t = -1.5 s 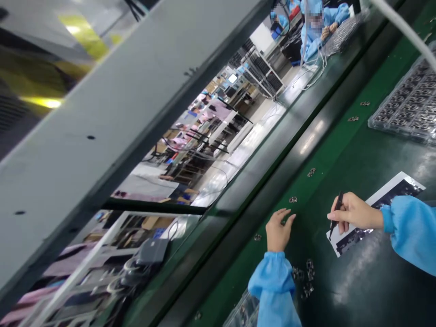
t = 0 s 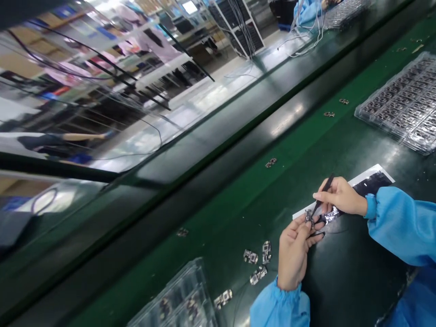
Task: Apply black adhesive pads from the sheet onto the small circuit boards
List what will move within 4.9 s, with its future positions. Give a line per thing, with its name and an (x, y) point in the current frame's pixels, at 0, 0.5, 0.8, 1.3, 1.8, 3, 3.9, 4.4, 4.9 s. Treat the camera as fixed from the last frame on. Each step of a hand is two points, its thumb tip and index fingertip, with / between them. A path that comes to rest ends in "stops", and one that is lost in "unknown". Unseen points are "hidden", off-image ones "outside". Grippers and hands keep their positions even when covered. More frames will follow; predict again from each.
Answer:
black tweezers: (322, 195) (324, 195) (323, 196) (323, 195) (324, 198) (326, 188) (322, 202) (308, 212) (310, 213)
small circuit board: (310, 218) (308, 215) (311, 217) (312, 217) (312, 218) (193, 218) (186, 226) stops
small circuit board: (271, 163) (271, 163) (271, 163) (271, 163) (271, 163) (271, 163) (229, 207) hidden hidden
left hand: (314, 221)/(313, 214) (312, 221)/(310, 217) (316, 223)/(314, 217) (317, 222)/(315, 219) (318, 225)/(315, 224) (210, 213)/(203, 215) (236, 215)/(234, 215) (324, 270)/(327, 265) (323, 268)/(326, 271)
right hand: (310, 197)/(319, 199) (311, 201)/(320, 201) (309, 205)/(319, 203) (308, 207)/(319, 204) (312, 213)/(318, 210) (312, 195)/(315, 197) (312, 217)/(319, 210) (297, 228)/(307, 219) (300, 230)/(309, 219)

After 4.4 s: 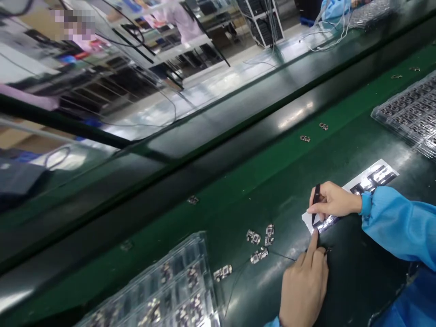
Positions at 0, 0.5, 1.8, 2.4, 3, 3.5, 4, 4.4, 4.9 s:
black tweezers: (315, 202) (316, 203) (323, 195) (322, 194) (327, 182) (326, 184) (321, 198) (316, 201) (317, 200)
small circuit board: hidden hidden (313, 218) (316, 216) (313, 217) (183, 212) stops
left hand: (323, 260)/(326, 257) (321, 258)/(324, 262) (317, 222)/(317, 219) (319, 223)/(318, 221) (315, 222)/(317, 226) (220, 190)/(217, 189) (317, 247)/(320, 233) (318, 243)/(317, 226) (316, 241)/(316, 226)
right hand: (304, 215)/(313, 208) (306, 217)/(314, 209) (311, 200)/(318, 200) (310, 201)/(317, 201) (315, 187)/(320, 188) (314, 187)/(320, 189) (310, 207)/(318, 205) (305, 212)/(314, 208) (306, 212)/(314, 208)

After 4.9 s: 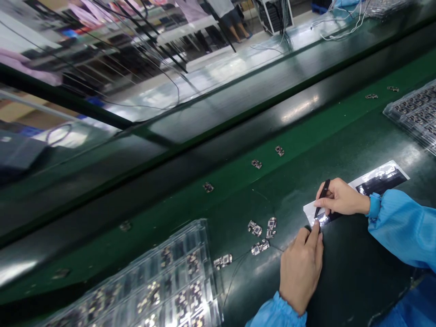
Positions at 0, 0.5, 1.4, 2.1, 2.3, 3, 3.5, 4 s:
black tweezers: (322, 196) (322, 198) (324, 192) (330, 183) (326, 182) (332, 184) stops
small circuit board: (256, 163) (256, 163) (256, 163) (285, 181) (294, 186) (322, 202) stops
left hand: (318, 237)/(319, 223) (318, 238)/(319, 223) (310, 244)/(311, 227) (228, 181)/(224, 189) (214, 185)/(213, 192) (322, 212)/(315, 207) (323, 211)/(319, 206) (321, 209)/(319, 208)
right hand: (311, 208)/(319, 203) (310, 210)/(319, 204) (312, 199)/(320, 198) (317, 188)/(324, 188) (315, 186)/(320, 189) (319, 185)/(325, 190) (317, 187)/(323, 191) (317, 188)/(323, 191)

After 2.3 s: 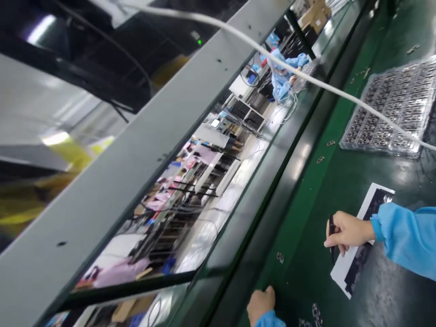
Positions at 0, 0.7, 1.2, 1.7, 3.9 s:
black tweezers: (332, 236) (338, 234) (337, 236) (337, 236) (335, 214)
small circuit board: (304, 260) (330, 266) (331, 267) (332, 266) (280, 253)
small circuit board: (280, 257) (280, 257) (280, 257) (280, 257) (275, 292)
left hand: (266, 287)/(267, 295) (346, 267)/(343, 260) (347, 264)/(346, 258) (344, 264)/(347, 259) (289, 291)/(287, 282)
right hand: (325, 247)/(331, 247) (327, 245)/(338, 243) (327, 246)/(337, 244) (328, 247)/(337, 244) (326, 230)/(332, 228)

